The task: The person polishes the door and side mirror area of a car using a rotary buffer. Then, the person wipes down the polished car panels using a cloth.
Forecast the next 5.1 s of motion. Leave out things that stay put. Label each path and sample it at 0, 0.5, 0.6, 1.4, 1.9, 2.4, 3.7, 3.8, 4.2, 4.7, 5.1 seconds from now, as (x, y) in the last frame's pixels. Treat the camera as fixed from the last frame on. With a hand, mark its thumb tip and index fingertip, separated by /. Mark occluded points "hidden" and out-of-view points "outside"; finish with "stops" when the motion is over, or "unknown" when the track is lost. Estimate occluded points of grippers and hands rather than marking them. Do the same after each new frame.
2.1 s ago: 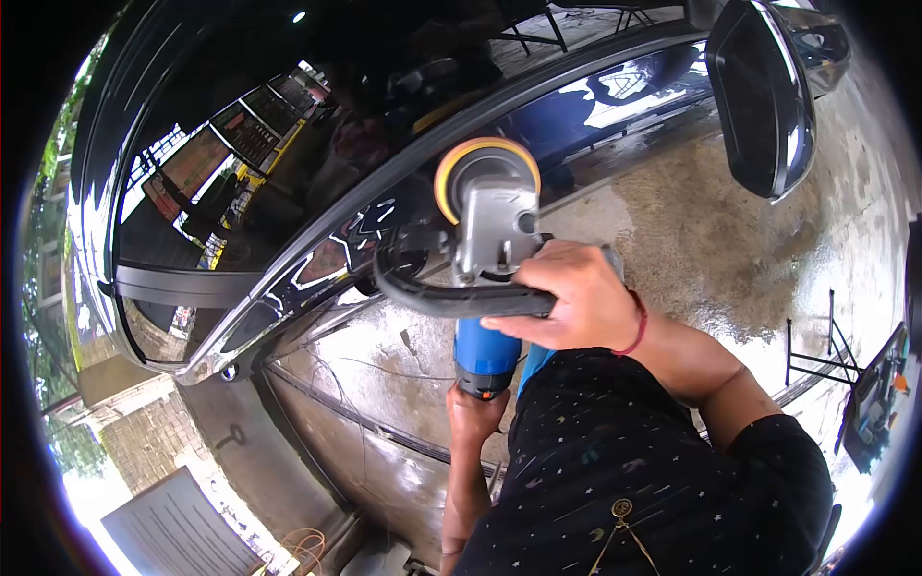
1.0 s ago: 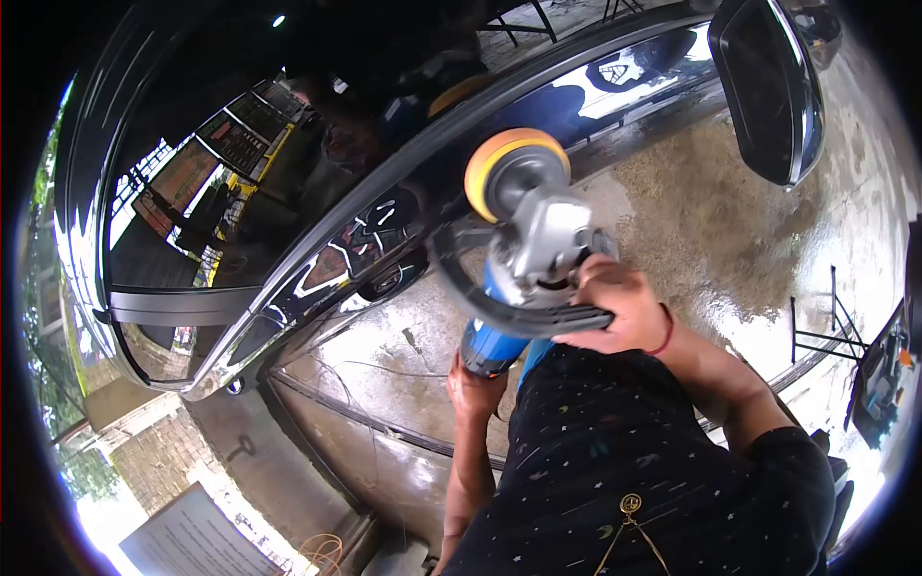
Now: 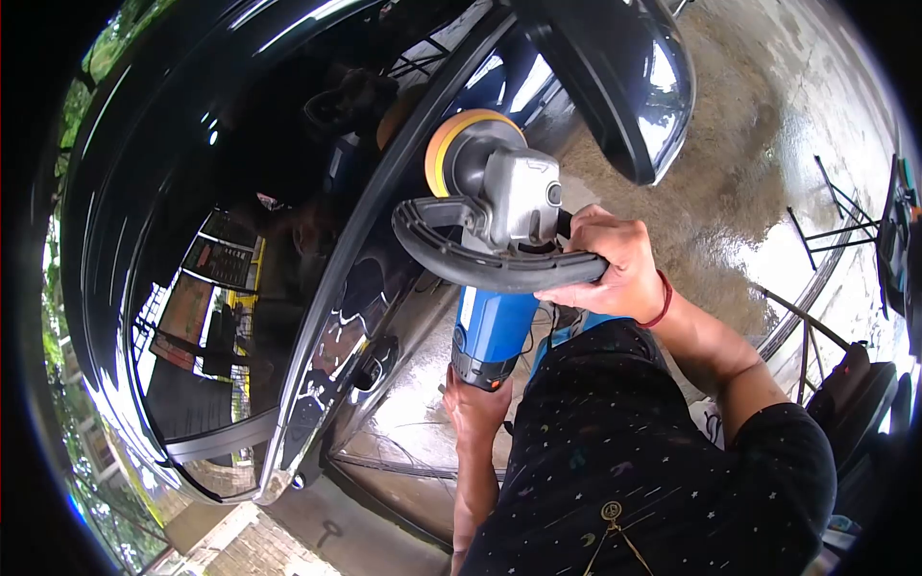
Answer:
blue and silver rotary buffer with orange pad: (509, 233) (512, 223) (528, 205) (507, 215) (499, 214) (484, 255) (472, 307) (491, 284) (509, 232) (445, 334) (515, 260)
left hand: (503, 373)/(469, 358) (499, 368)/(468, 350) (501, 357)/(472, 342) (496, 371)/(471, 360) (495, 376)/(472, 367) (498, 395)/(474, 385) (490, 402)/(459, 389) (496, 391)/(466, 378) (518, 370)/(484, 355) (510, 419)/(498, 419) (529, 384)/(494, 371)
right hand: (538, 297)/(564, 263) (549, 278)/(572, 234) (560, 254)/(581, 211) (541, 260)/(530, 204) (515, 254)/(494, 196) (514, 304)/(492, 254) (517, 374)/(490, 351) (531, 345)/(509, 316) (536, 296)/(517, 250) (488, 401)/(479, 372) (536, 321)/(564, 303)

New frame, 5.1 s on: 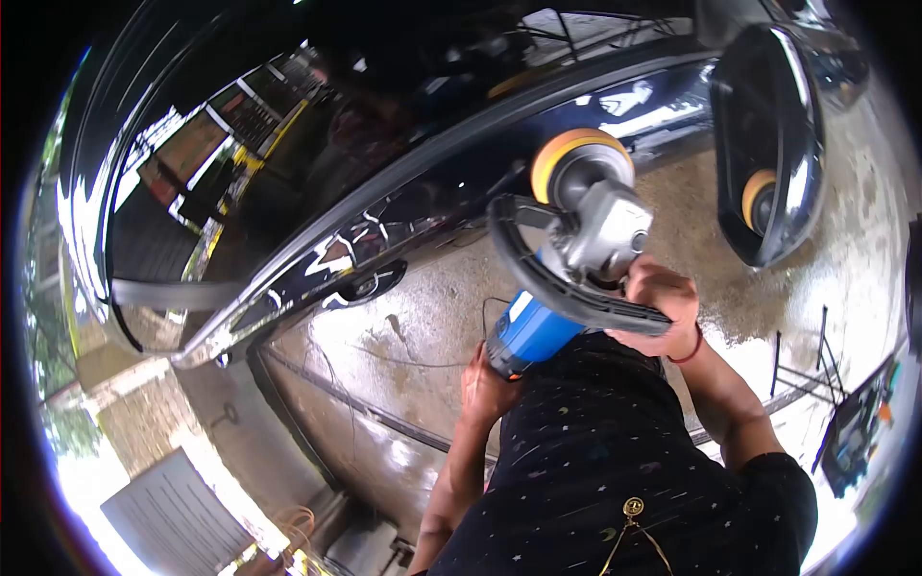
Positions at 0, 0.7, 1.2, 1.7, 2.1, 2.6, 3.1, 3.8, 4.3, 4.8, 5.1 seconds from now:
blue and silver rotary buffer with orange pad: (583, 252) (386, 325) (303, 358) (374, 337) (466, 300) (377, 335) (345, 347) (477, 286) (420, 310) (359, 336) (331, 353)
left hand: (523, 367)/(495, 340) (428, 410)/(411, 388) (374, 409)/(367, 399) (412, 398)/(402, 384) (449, 380)/(425, 355) (387, 396)/(366, 377) (349, 402)/(329, 387) (403, 357)/(381, 332) (379, 372)/(357, 350) (353, 387)/(333, 369) (349, 400)/(334, 386)
right hand: (603, 318)/(634, 315) (366, 395)/(373, 380) (295, 412)/(294, 393) (349, 404)/(358, 389) (448, 367)/(470, 365) (378, 404)/(378, 388) (359, 407)/(361, 399) (486, 361)/(502, 357) (438, 381)/(446, 377) (370, 403)/(375, 396) (338, 412)/(339, 403)

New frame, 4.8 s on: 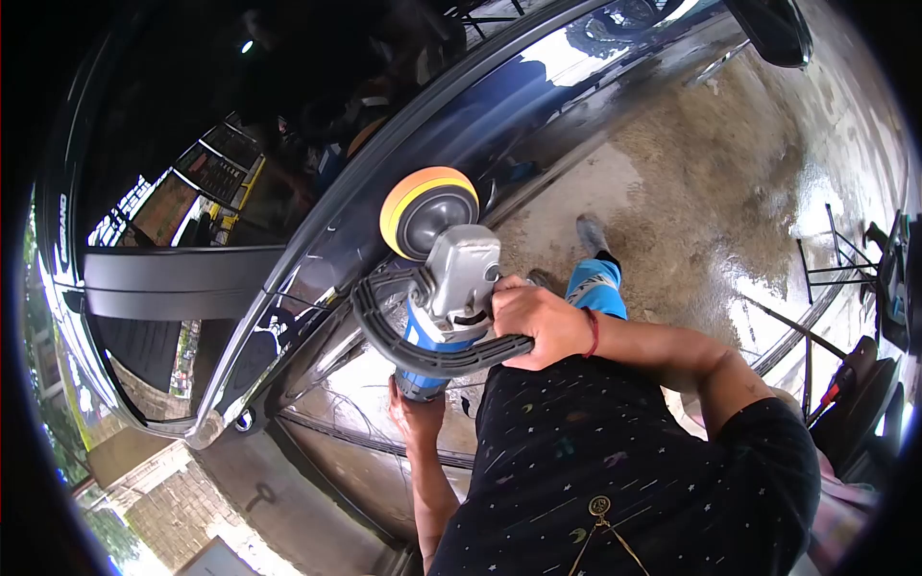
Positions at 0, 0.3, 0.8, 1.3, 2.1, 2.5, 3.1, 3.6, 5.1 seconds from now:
blue and silver rotary buffer with orange pad: (449, 289) (405, 334) (415, 327) (539, 228) (457, 275) (421, 300) (576, 165) (667, 100) (534, 227)
left hand: (438, 382)/(405, 365) (430, 407)/(406, 394) (478, 410)/(461, 401) (540, 360)/(511, 342) (529, 382)/(505, 370) (518, 389)/(498, 380) (604, 316)/(579, 300) (642, 266)/(601, 241) (570, 341)/(545, 329)
right hand: (507, 357)/(516, 339) (450, 399)/(450, 381) (436, 404)/(453, 368) (587, 287)/(597, 256) (474, 353)/(495, 310) (427, 378)/(447, 333) (643, 200)/(655, 171) (727, 128)/(741, 116) (601, 274)/(611, 239)

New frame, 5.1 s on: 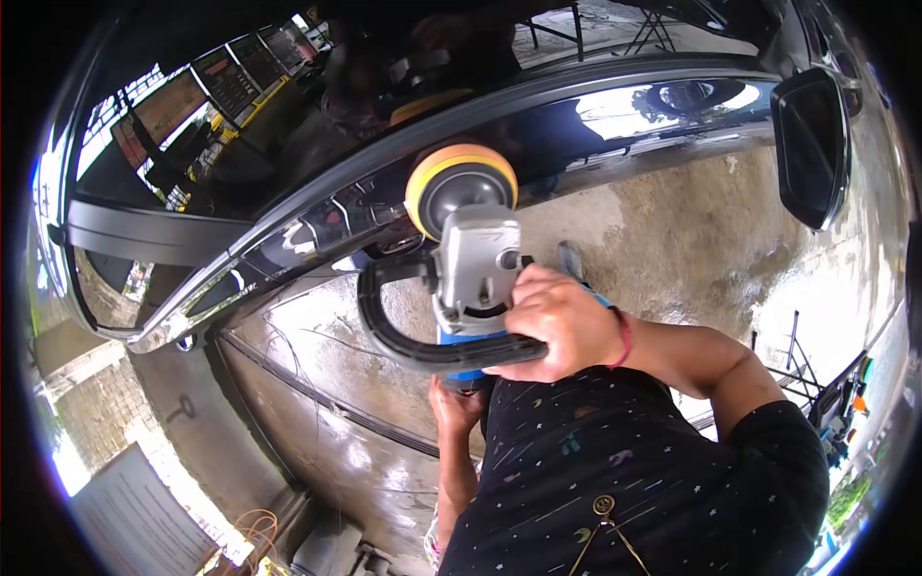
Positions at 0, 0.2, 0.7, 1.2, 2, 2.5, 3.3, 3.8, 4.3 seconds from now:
blue and silver rotary buffer with orange pad: (475, 281) (543, 252) (636, 223) (465, 292) (531, 273) (617, 230) (560, 246) (622, 224) (455, 282)
left hand: (482, 377)/(464, 359) (507, 365)/(484, 337) (549, 335)/(509, 301) (459, 386)/(434, 362) (483, 369)/(454, 345) (532, 336)/(506, 306) (507, 365)/(476, 334) (541, 346)/(500, 313) (478, 393)/(461, 379)
right hand: (497, 370)/(522, 338) (584, 335)/(600, 308) (670, 293)/(693, 286) (501, 377)/(509, 347) (580, 354)/(591, 334) (668, 304)/(686, 299) (618, 329)/(620, 305) (668, 292)/(688, 285) (475, 377)/(498, 342)

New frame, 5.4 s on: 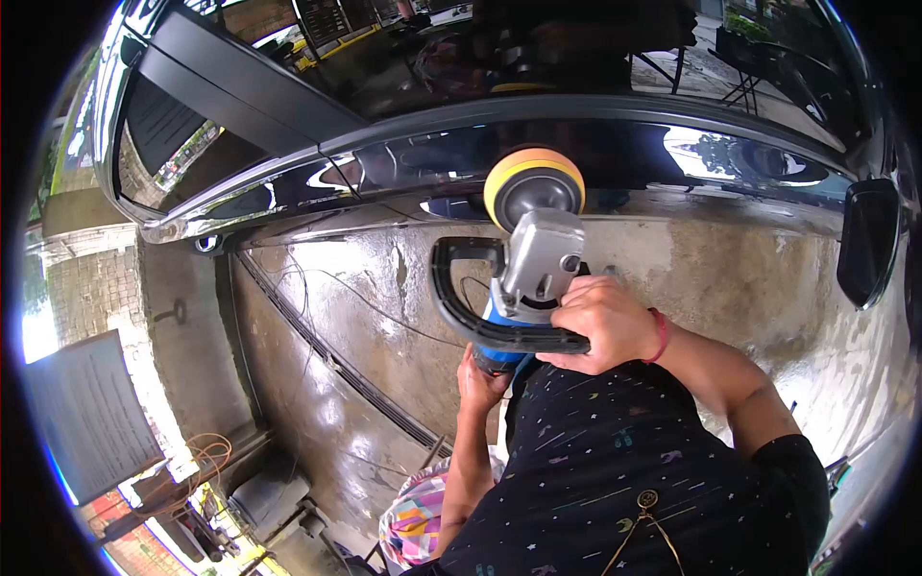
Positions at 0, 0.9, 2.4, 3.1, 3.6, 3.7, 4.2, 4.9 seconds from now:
blue and silver rotary buffer with orange pad: (534, 274) (404, 255) (366, 254) (479, 263) (458, 275) (428, 274) (429, 278) (368, 281)
left hand: (512, 363)/(500, 342) (406, 351)/(401, 331) (421, 358)/(414, 349) (481, 362)/(470, 337) (461, 357)/(449, 336) (445, 355)/(433, 338) (429, 349)/(421, 339) (373, 336)/(365, 330)
right hand: (543, 356)/(572, 333) (350, 323)/(377, 311) (324, 314)/(348, 295) (442, 333)/(473, 321) (434, 345)/(456, 328) (408, 346)/(430, 327) (421, 349)/(435, 329) (378, 348)/(382, 332)

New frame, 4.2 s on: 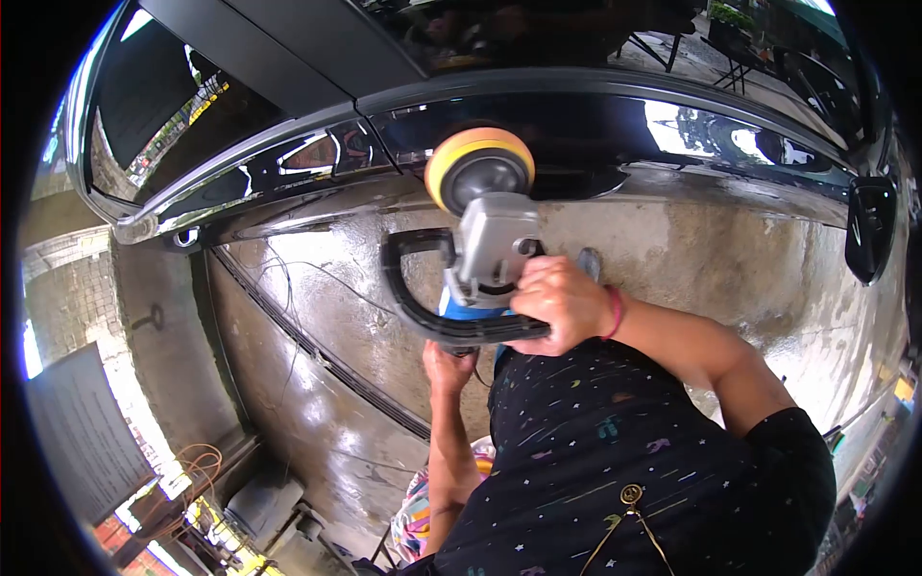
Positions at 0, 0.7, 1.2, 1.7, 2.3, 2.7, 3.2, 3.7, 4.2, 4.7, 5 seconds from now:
blue and silver rotary buffer with orange pad: (488, 258) (406, 265) (533, 246) (561, 244) (573, 231) (690, 230) (653, 231) (729, 232) (766, 232) (665, 231) (611, 227)
left hand: (474, 340)/(463, 329) (403, 329)/(392, 323) (472, 318)/(458, 297) (495, 318)/(482, 295) (494, 311)/(486, 284) (585, 305)/(580, 276) (559, 322)/(547, 292) (616, 323)/(598, 267) (659, 310)/(650, 266) (577, 345)/(565, 322) (543, 351)/(532, 335)
right hand: (513, 340)/(531, 315) (440, 344)/(446, 324) (578, 342)/(598, 323) (609, 336)/(626, 321) (625, 326)/(645, 318) (733, 316)/(742, 312) (717, 321)/(723, 314) (780, 306)/(779, 307) (800, 292)/(796, 291) (732, 315)/(734, 301) (686, 324)/(688, 301)

